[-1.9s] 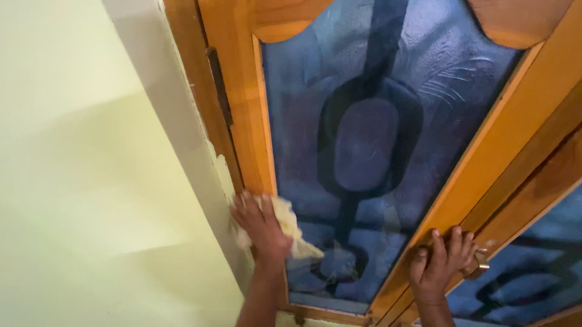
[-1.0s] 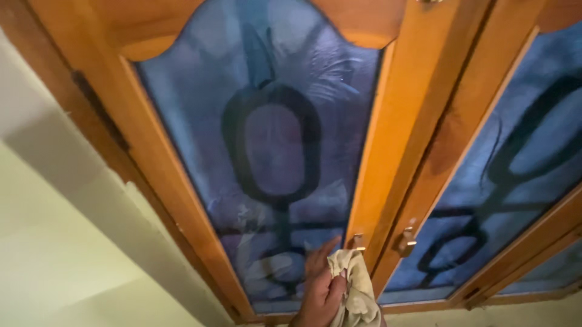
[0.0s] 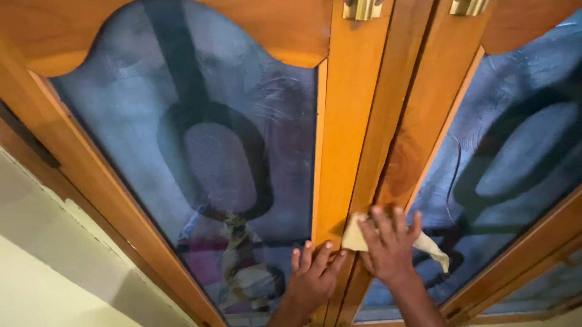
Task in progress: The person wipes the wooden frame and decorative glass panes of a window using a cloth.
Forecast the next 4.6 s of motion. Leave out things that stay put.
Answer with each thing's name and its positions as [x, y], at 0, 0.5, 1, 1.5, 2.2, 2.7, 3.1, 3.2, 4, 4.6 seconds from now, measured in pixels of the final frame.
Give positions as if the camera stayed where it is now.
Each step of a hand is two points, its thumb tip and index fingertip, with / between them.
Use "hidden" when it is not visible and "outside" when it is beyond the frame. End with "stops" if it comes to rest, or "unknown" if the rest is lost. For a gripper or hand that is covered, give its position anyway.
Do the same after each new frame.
pale yellow cloth: [362, 234] [370, 176] [374, 136] [341, 229] [362, 255] [357, 297] [354, 305] [347, 299] [342, 259] [390, 245]
left hand: [336, 269]/[343, 252] [338, 268]/[343, 254] [336, 275]/[334, 259] [323, 279]/[317, 264] [324, 292]/[326, 270] outside/[346, 301] outside/[347, 304] [343, 312]/[337, 300] [336, 264]/[340, 250] [386, 259]/[389, 248]
right hand: [360, 239]/[361, 218] [358, 190]/[373, 147] [330, 154]/[357, 103] [321, 242]/[334, 218] [332, 271]/[331, 254] [354, 308]/[363, 299] [360, 310]/[369, 287] [355, 307]/[356, 286] [337, 283]/[339, 274] [338, 289]/[338, 276]

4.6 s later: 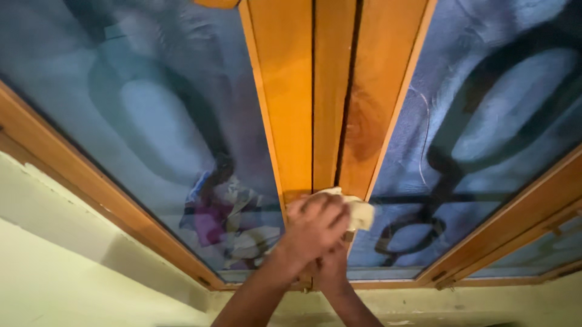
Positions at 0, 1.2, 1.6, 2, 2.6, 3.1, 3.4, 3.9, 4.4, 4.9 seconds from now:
pale yellow cloth: [352, 211] [288, 250] [290, 271] [281, 262] [324, 264] [333, 260] [309, 267] [299, 291] [293, 272] [313, 249]
left hand: [346, 225]/[350, 214] [274, 247]/[271, 236] [285, 254]/[281, 237] [275, 245]/[280, 230] [284, 250]/[289, 233] [278, 257]/[282, 253] [265, 242]/[277, 242] [297, 272]/[300, 267] [244, 225]/[249, 218] [250, 237]/[248, 220]
right hand: [309, 248]/[310, 236] [308, 252]/[312, 231] [320, 257]/[317, 239] [294, 285]/[301, 242] [339, 252]/[319, 244] [364, 249]/[342, 236] [347, 245]/[335, 242] [318, 272]/[320, 232] [359, 252]/[353, 240] [378, 232]/[376, 223]

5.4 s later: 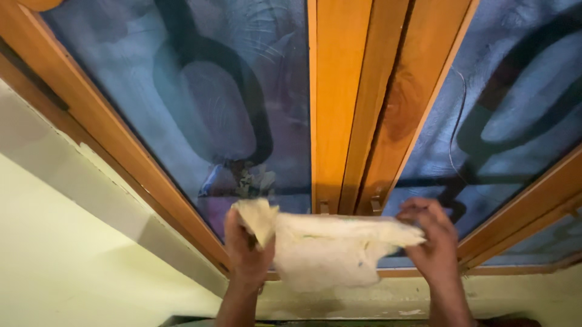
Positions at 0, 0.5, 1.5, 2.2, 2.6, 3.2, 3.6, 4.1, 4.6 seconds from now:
pale yellow cloth: [327, 245] [333, 267] [353, 258] [359, 221] [358, 236] [335, 222] [338, 230] [335, 251] [341, 243]
left hand: [270, 224]/[246, 209] [254, 224]/[266, 219] [244, 201]/[249, 194] [247, 197]/[248, 191] [238, 211]/[251, 204] [240, 212]/[234, 205] [247, 198]/[253, 200] [293, 222]/[292, 225] [330, 238]/[334, 226]
right hand: [399, 240]/[396, 216] [433, 228]/[441, 221] [464, 218]/[463, 200] [466, 186]/[465, 178] [487, 193]/[468, 192] [450, 197]/[454, 193] [437, 191]/[436, 191] [377, 218]/[377, 219] [340, 240]/[340, 225]

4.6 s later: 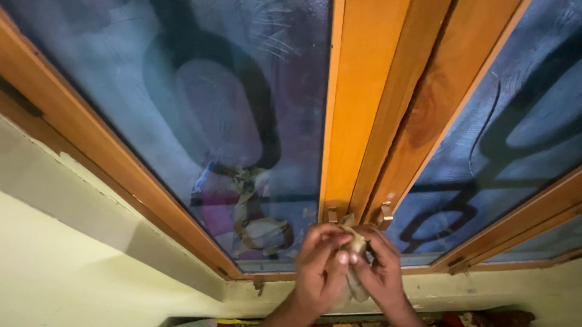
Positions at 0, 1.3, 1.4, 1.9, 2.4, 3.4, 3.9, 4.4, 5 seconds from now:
pale yellow cloth: [355, 254] [379, 286] [379, 288] [380, 282] [356, 269] [337, 264] [336, 263] [324, 261] [326, 262]
left hand: [345, 251]/[348, 237] [352, 288]/[356, 265] [354, 293]/[357, 271] [341, 280]/[339, 270] [336, 282]/[329, 230] [299, 254]/[311, 248] [310, 262]/[313, 248] [293, 256]/[294, 242] [292, 253]/[292, 246]
right hand: [352, 250]/[353, 234] [398, 265]/[389, 260] [395, 265]/[385, 260] [397, 250]/[386, 244] [392, 234]/[391, 222] [354, 287]/[355, 245] [363, 267]/[362, 254] [349, 246]/[350, 241] [354, 241]/[353, 236]

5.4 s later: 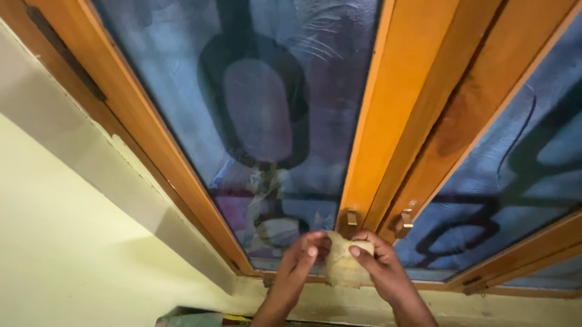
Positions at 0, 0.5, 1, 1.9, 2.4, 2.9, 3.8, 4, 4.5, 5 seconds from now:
pale yellow cloth: [345, 260] [343, 272] [334, 260] [147, 147] [176, 180] [186, 194] [205, 195] [219, 211] [187, 174] [161, 120]
left hand: [315, 250]/[323, 237] [325, 277]/[338, 248] [320, 271]/[314, 226] [196, 153]/[140, 131] [204, 182]/[160, 166] [210, 195]/[177, 184] [231, 203]/[207, 189] [242, 217]/[223, 207] [209, 181]/[180, 166] [204, 141]/[188, 109]
right hand: [355, 249]/[353, 245] [343, 260]/[337, 248] [337, 252]/[334, 238] [346, 216]/[360, 198] [351, 207]/[360, 193] [360, 203]/[366, 189] [366, 209]/[369, 194] [366, 211]/[369, 196] stops

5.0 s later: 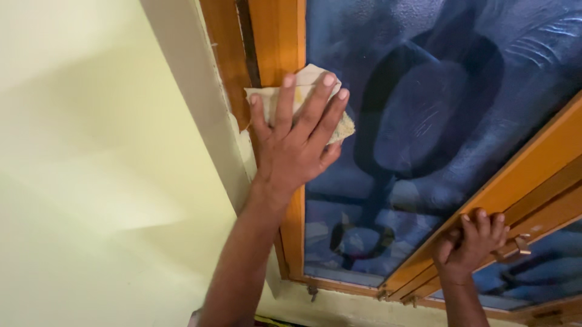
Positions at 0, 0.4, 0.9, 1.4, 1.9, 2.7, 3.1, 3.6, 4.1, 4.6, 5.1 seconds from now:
pale yellow cloth: [302, 104] [294, 178] [291, 228] [270, 118] [279, 195] [280, 170] [259, 115] [280, 186] [286, 226] [331, 182] [328, 218]
left hand: [337, 133]/[343, 96] [327, 190]/[320, 167] [306, 235]/[296, 222] [299, 138]/[282, 104] [301, 204]/[288, 189] [305, 181]/[282, 161] [296, 126]/[249, 94] [306, 197]/[283, 180] [303, 231]/[286, 219] [362, 192]/[350, 169] [351, 228]/[336, 210]

